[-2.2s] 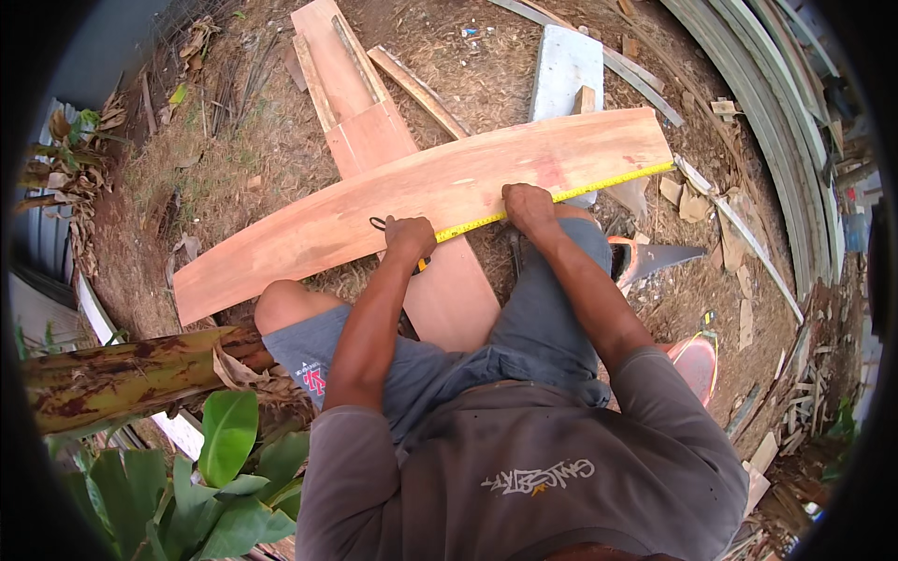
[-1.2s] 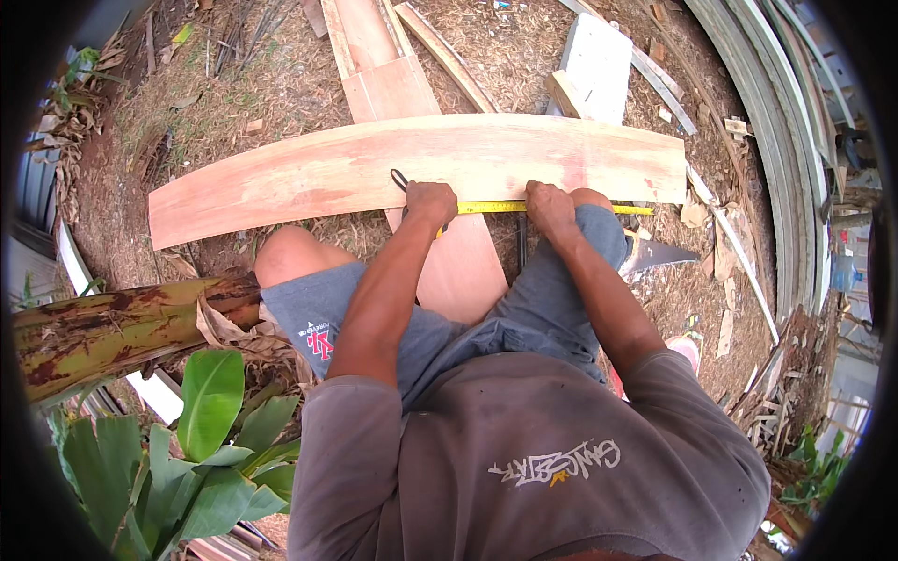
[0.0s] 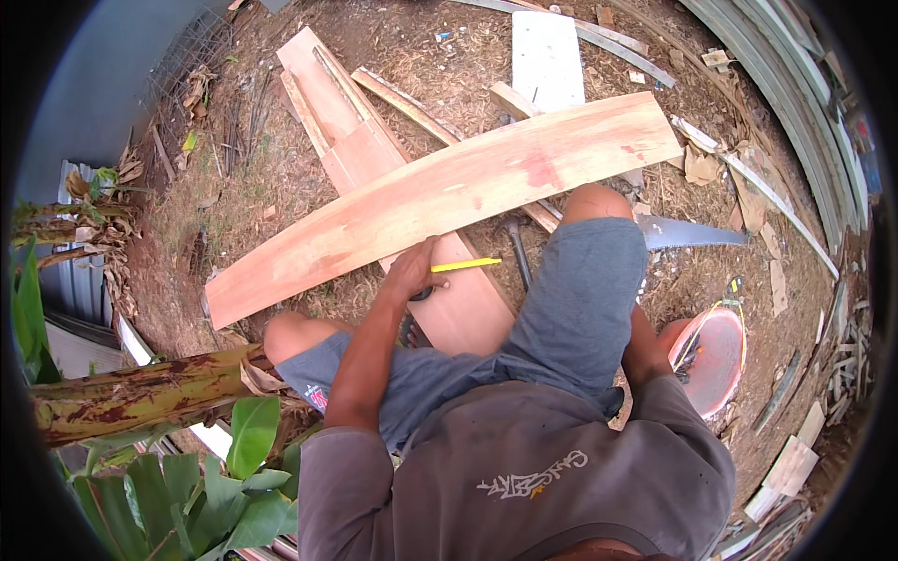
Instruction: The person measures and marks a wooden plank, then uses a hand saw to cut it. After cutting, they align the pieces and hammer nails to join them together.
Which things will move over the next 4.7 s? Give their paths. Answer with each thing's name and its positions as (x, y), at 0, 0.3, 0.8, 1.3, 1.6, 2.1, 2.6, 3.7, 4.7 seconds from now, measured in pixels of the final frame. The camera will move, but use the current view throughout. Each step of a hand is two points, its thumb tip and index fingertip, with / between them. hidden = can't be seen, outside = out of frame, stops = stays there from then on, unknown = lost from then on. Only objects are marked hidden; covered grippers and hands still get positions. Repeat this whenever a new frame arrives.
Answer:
hand saw with orange handle: (659, 233) (664, 229) (732, 221) (736, 72) (498, 140) (474, 194) stops
left hand: (446, 285)/(436, 238) (447, 276)/(436, 233) (410, 464)/(490, 456) (313, 473)/(362, 484) (352, 137)/(369, 128) (424, 173)/(422, 161) (463, 198)/(447, 161) unknown
right hand: (594, 254)/(604, 250) (594, 257)/(605, 255) (729, 235)/(727, 247) (796, 164)/(778, 156) (519, 236)/(535, 220) (512, 268)/(500, 276) (529, 263)/(526, 280) (514, 267)/(511, 268) (543, 258)/(539, 261)

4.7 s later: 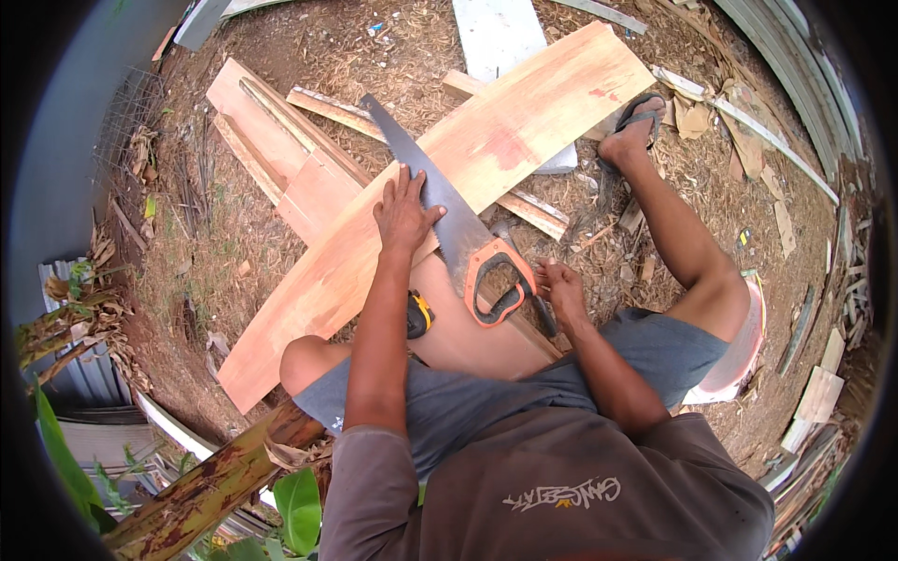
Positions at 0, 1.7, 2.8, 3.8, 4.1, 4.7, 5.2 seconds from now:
long wide wooden plank: (415, 194) (415, 194) (415, 194) (415, 194) (413, 208) (348, 213) (354, 204)
hand saw with orange handle: (452, 217) (464, 218) (459, 209) (462, 212) (488, 190) (555, 136) (614, 240)
left hand: (443, 214)/(419, 174) (456, 211)/(432, 173) (453, 208)/(429, 170) (450, 204)/(425, 166) (410, 170)/(384, 158) (331, 192)/(310, 185) (338, 184)/(319, 181)
right hand: (543, 263)/(539, 265) (458, 169)/(461, 169) (434, 138)/(436, 136) (531, 255)/(535, 242) (560, 256)/(555, 244) (632, 260)/(621, 229) (691, 429)/(727, 303)

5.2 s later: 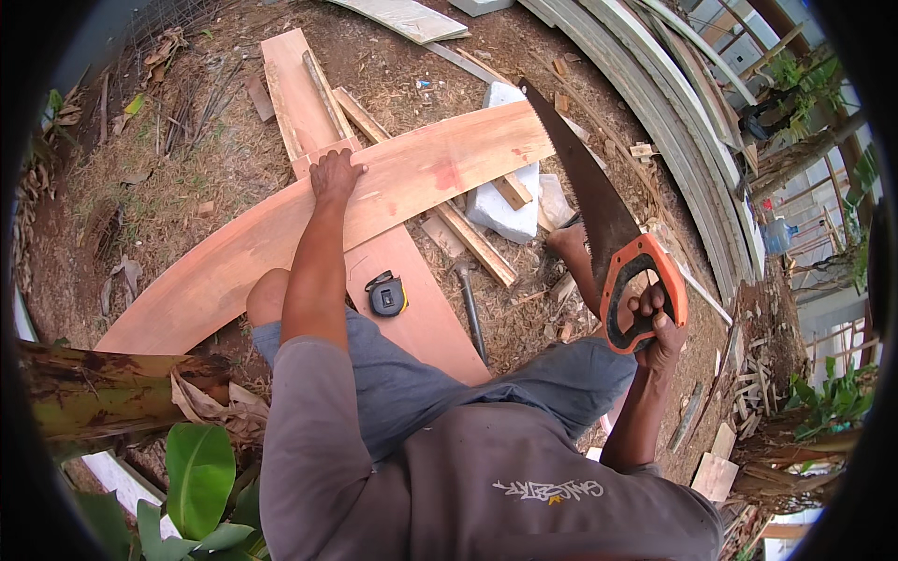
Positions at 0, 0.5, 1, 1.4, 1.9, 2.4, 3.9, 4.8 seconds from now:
long wide wooden plank: (344, 203) (330, 171) (340, 184) (362, 208) (357, 215) (348, 217) (345, 220) (364, 218)
hand saw with orange handle: (606, 217) (611, 241) (601, 231) (519, 216) (448, 212) (412, 184) (400, 169) (436, 230)
left hand: (366, 170)/(348, 160) (351, 136)/(335, 130) (354, 146)/(340, 140) (364, 175)/(351, 172) (373, 171)/(368, 167) (382, 171)/(373, 176) (378, 171)/(370, 173) (369, 182)/(358, 177)
right hand: (659, 314)/(658, 265) (673, 335)/(681, 285) (648, 315)/(657, 282) (564, 292)/(570, 261) (481, 278)/(492, 237) (446, 241)/(459, 211) (436, 233)/(442, 202) (472, 317)/(483, 275)

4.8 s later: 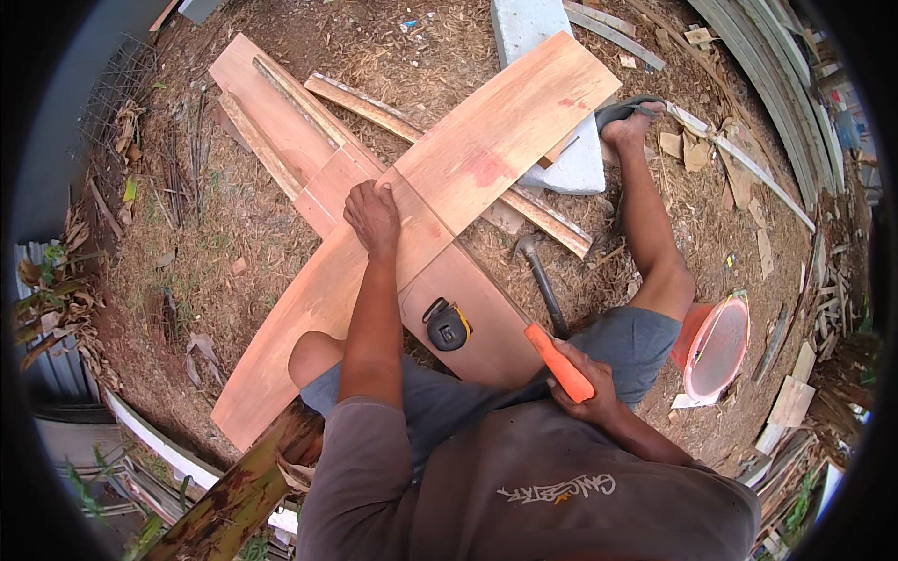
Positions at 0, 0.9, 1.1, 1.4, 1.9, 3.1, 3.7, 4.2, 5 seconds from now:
hand saw with orange handle: (477, 266) (425, 196) (491, 276) (401, 171) (400, 164) (439, 208) (478, 260) (452, 224) (472, 246)
right hand: (538, 366)/(544, 321) (472, 289)/(472, 239) (548, 380)/(553, 334) (452, 266)/(452, 218) (448, 255)/(448, 204) (490, 308)/(490, 259) (523, 353)/(528, 307) (493, 320)/(495, 268) (515, 348)/(522, 295)

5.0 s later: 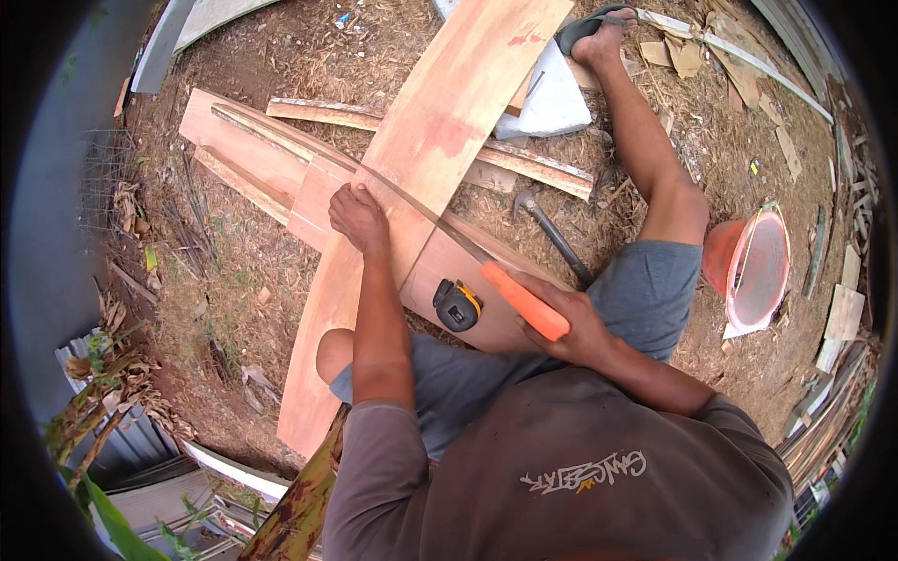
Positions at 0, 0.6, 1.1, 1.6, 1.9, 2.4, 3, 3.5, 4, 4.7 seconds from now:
long wide wooden plank: (382, 222) (380, 222) (384, 221) (384, 224) (381, 229) (376, 247) (373, 256) stops
hand saw with orange handle: (443, 227) (401, 196) (447, 231) (365, 179) (402, 195) (355, 173) (374, 180) (375, 178) (398, 194) (395, 189)
right hand: (517, 321)/(507, 266) (472, 281)/(457, 224) (517, 318)/(507, 262) (425, 241)/(423, 182) (478, 274)/(472, 215) (429, 218)/(416, 178) (448, 223)/(442, 187) (448, 218)/(443, 186) (485, 242)/(471, 204) (468, 233)/(459, 199)

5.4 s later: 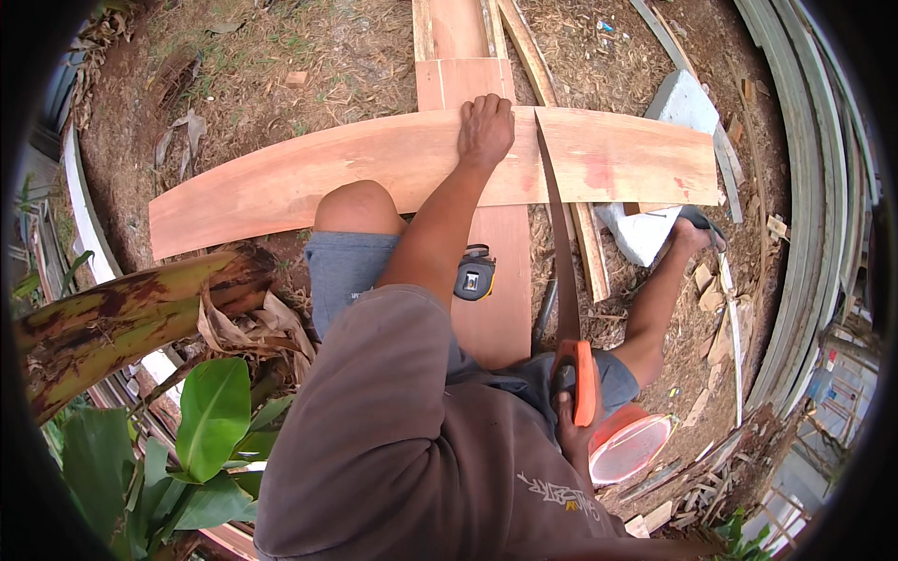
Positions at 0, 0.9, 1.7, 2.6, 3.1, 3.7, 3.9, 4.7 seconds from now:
hand saw with orange handle: (564, 273) (554, 151) (568, 289) (555, 175) (554, 156) (552, 156) (569, 284) (567, 255)
right hand: (564, 375)/(585, 340) (565, 239)/(574, 218) (565, 397)/(590, 364) (564, 281)/(580, 251) (562, 239)/(570, 220) (559, 243)/(572, 221) (567, 396)/(587, 364) (564, 356)/(586, 320)

